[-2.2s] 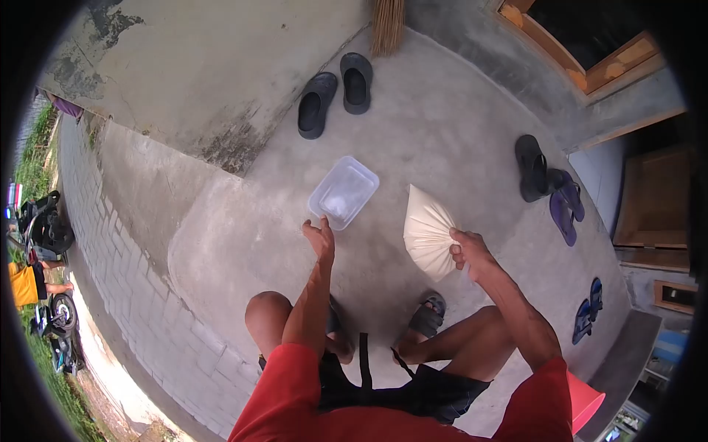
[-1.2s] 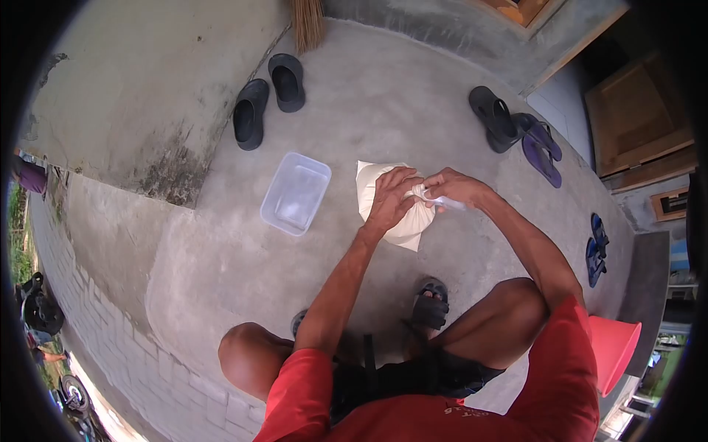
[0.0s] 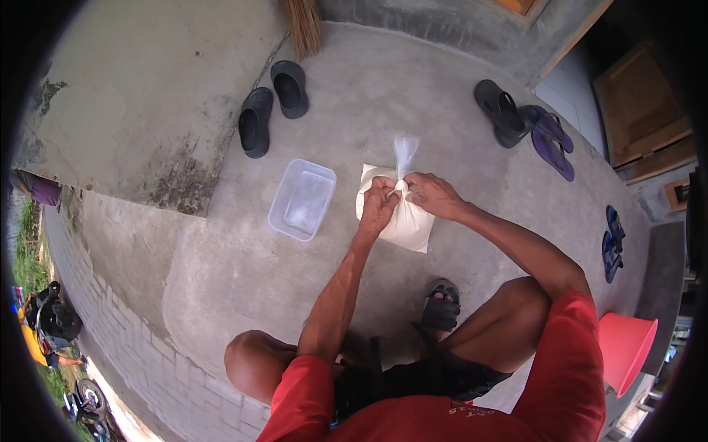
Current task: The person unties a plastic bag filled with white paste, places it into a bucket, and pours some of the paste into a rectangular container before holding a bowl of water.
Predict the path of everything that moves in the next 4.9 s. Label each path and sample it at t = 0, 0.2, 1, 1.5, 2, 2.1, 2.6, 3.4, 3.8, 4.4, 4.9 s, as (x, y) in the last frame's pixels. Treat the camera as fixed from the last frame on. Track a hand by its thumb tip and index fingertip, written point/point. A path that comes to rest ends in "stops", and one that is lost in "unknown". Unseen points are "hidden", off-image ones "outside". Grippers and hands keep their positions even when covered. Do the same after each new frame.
left hand: (397, 191)/(391, 183) (395, 196)/(389, 188) (397, 193)/(401, 180) (398, 191)/(396, 176) (399, 191)/(392, 178) (402, 193)/(392, 180) (411, 195)/(406, 187) (411, 202)/(406, 191) (403, 199)/(398, 191) (407, 198)/(406, 182) (401, 193)/(401, 182)
right hand: (410, 195)/(411, 183) (406, 195)/(404, 184) (405, 193)/(403, 183) (408, 194)/(407, 185) (409, 192)/(408, 186) (407, 192)/(409, 185) (420, 182)/(413, 171) (417, 183)/(420, 176) (412, 186)/(415, 181) (412, 181)/(413, 178) (413, 197)/(412, 188)

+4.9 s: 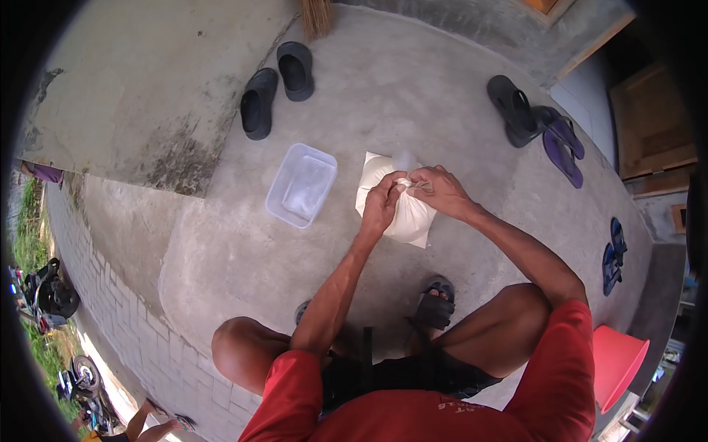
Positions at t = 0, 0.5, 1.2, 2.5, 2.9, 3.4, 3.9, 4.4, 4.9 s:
left hand: (402, 187)/(404, 175) (406, 187)/(407, 170) (396, 193)/(394, 180) (401, 191)/(392, 178) (416, 194)/(414, 182) (414, 201)/(410, 187) (414, 190)/(413, 180) (413, 192)/(410, 181) (410, 193)/(408, 189)
right hand: (415, 192)/(414, 182) (412, 194)/(414, 182) (409, 196)/(411, 186) (414, 192)/(419, 184) (420, 196)/(423, 187) (424, 184)/(418, 182) (424, 192)/(416, 173) (424, 185)/(429, 186) (422, 183)/(414, 178)

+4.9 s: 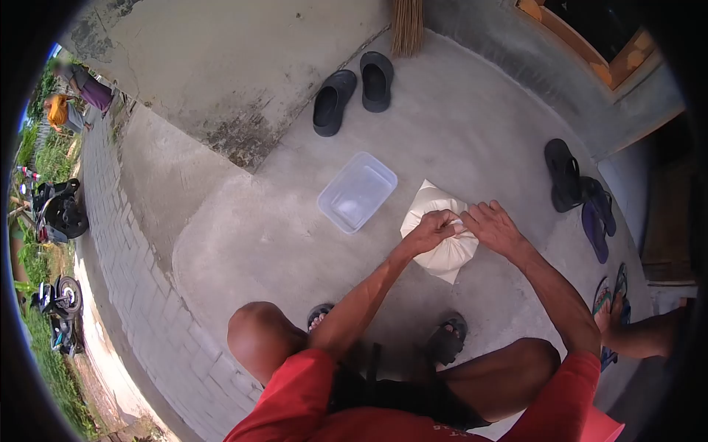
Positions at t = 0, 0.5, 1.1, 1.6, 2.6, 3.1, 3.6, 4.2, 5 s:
left hand: (460, 229)/(458, 225) (457, 238)/(449, 227) (456, 236)/(455, 219) (457, 231)/(464, 220) (455, 228)/(464, 211) (454, 222)/(458, 215) stops
right hand: (474, 224)/(468, 216) (466, 220)/(475, 232) (463, 221)/(475, 238) (469, 214)/(475, 231) (463, 232)/(468, 223) (461, 235)/(464, 226) (464, 234)/(466, 229) stops

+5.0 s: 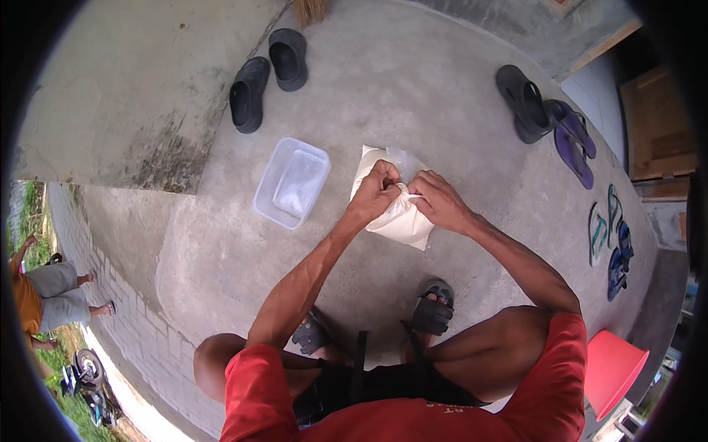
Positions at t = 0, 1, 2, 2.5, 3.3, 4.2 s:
plastic bag of white paste: (395, 197) (395, 196) (393, 197) (393, 198) (392, 200) (397, 217)
left hand: (397, 188)/(398, 175) (414, 200)/(407, 179) (419, 192)/(420, 180) (416, 197)/(413, 189) (375, 214)/(379, 223) (415, 218)/(401, 199)
right hand: (417, 200)/(416, 193) (421, 196)/(422, 184) (417, 182)/(434, 199) (434, 179)/(418, 173) (409, 197)/(429, 215) (426, 202)/(434, 223)

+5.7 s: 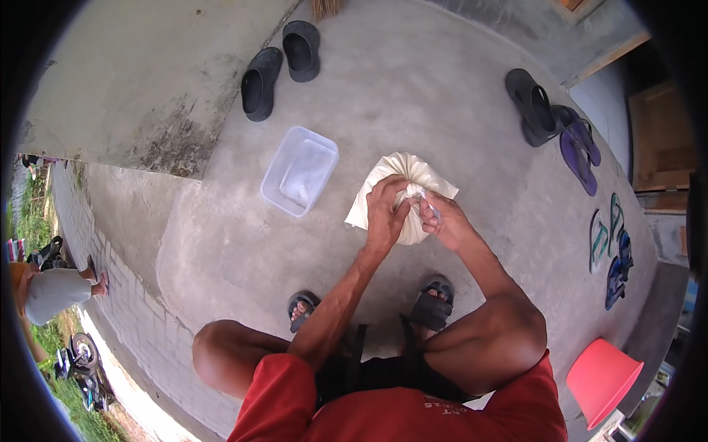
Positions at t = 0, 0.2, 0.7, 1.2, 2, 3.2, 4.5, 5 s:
left hand: (411, 199)/(406, 183) (410, 196)/(406, 182) (408, 194)/(411, 177) (401, 190)/(407, 173) (406, 193)/(396, 173) (402, 189)/(393, 175) (401, 187)/(401, 178) (406, 191)/(406, 185)
right hand: (427, 190)/(425, 204) (428, 192)/(424, 203) (419, 195)/(418, 201) (427, 184)/(422, 169) (420, 194)/(418, 184) (421, 194)/(408, 183) (419, 191)/(415, 185) (411, 178)/(410, 172)

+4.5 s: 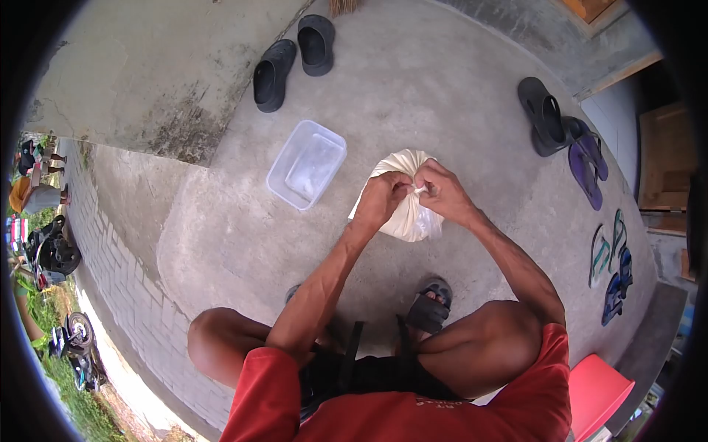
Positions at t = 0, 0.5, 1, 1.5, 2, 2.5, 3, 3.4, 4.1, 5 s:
plastic bag of white paste: (403, 196) (406, 201) (401, 196) (401, 200) (401, 202) (404, 204) (402, 205) (400, 204) (395, 208) (397, 211)
clear rectangular plastic container: (306, 165) (306, 165) (306, 165) (310, 163) (390, 95) (396, 92) stops
stained grey-pink bucket: hidden hidden hidden hidden hidden hidden hidden hidden (167, 271) (238, 218)
left hand: (406, 187)/(407, 178) (412, 192)/(412, 185) (415, 195)/(410, 181) (273, 177)/(268, 178) (368, 115)/(371, 119) (209, 160)/(204, 146) (136, 253)/(145, 251) (163, 284)/(166, 270) (231, 262)/(238, 271) (276, 207)/(275, 202)
right hand: (425, 192)/(421, 185) (417, 178)/(417, 173) (426, 197)/(432, 189) (416, 190)/(426, 189) (416, 196)/(426, 195) (417, 197)/(429, 198) (418, 198)/(426, 197) (418, 198)/(424, 196) (416, 201)/(424, 200) (419, 208)/(426, 207)

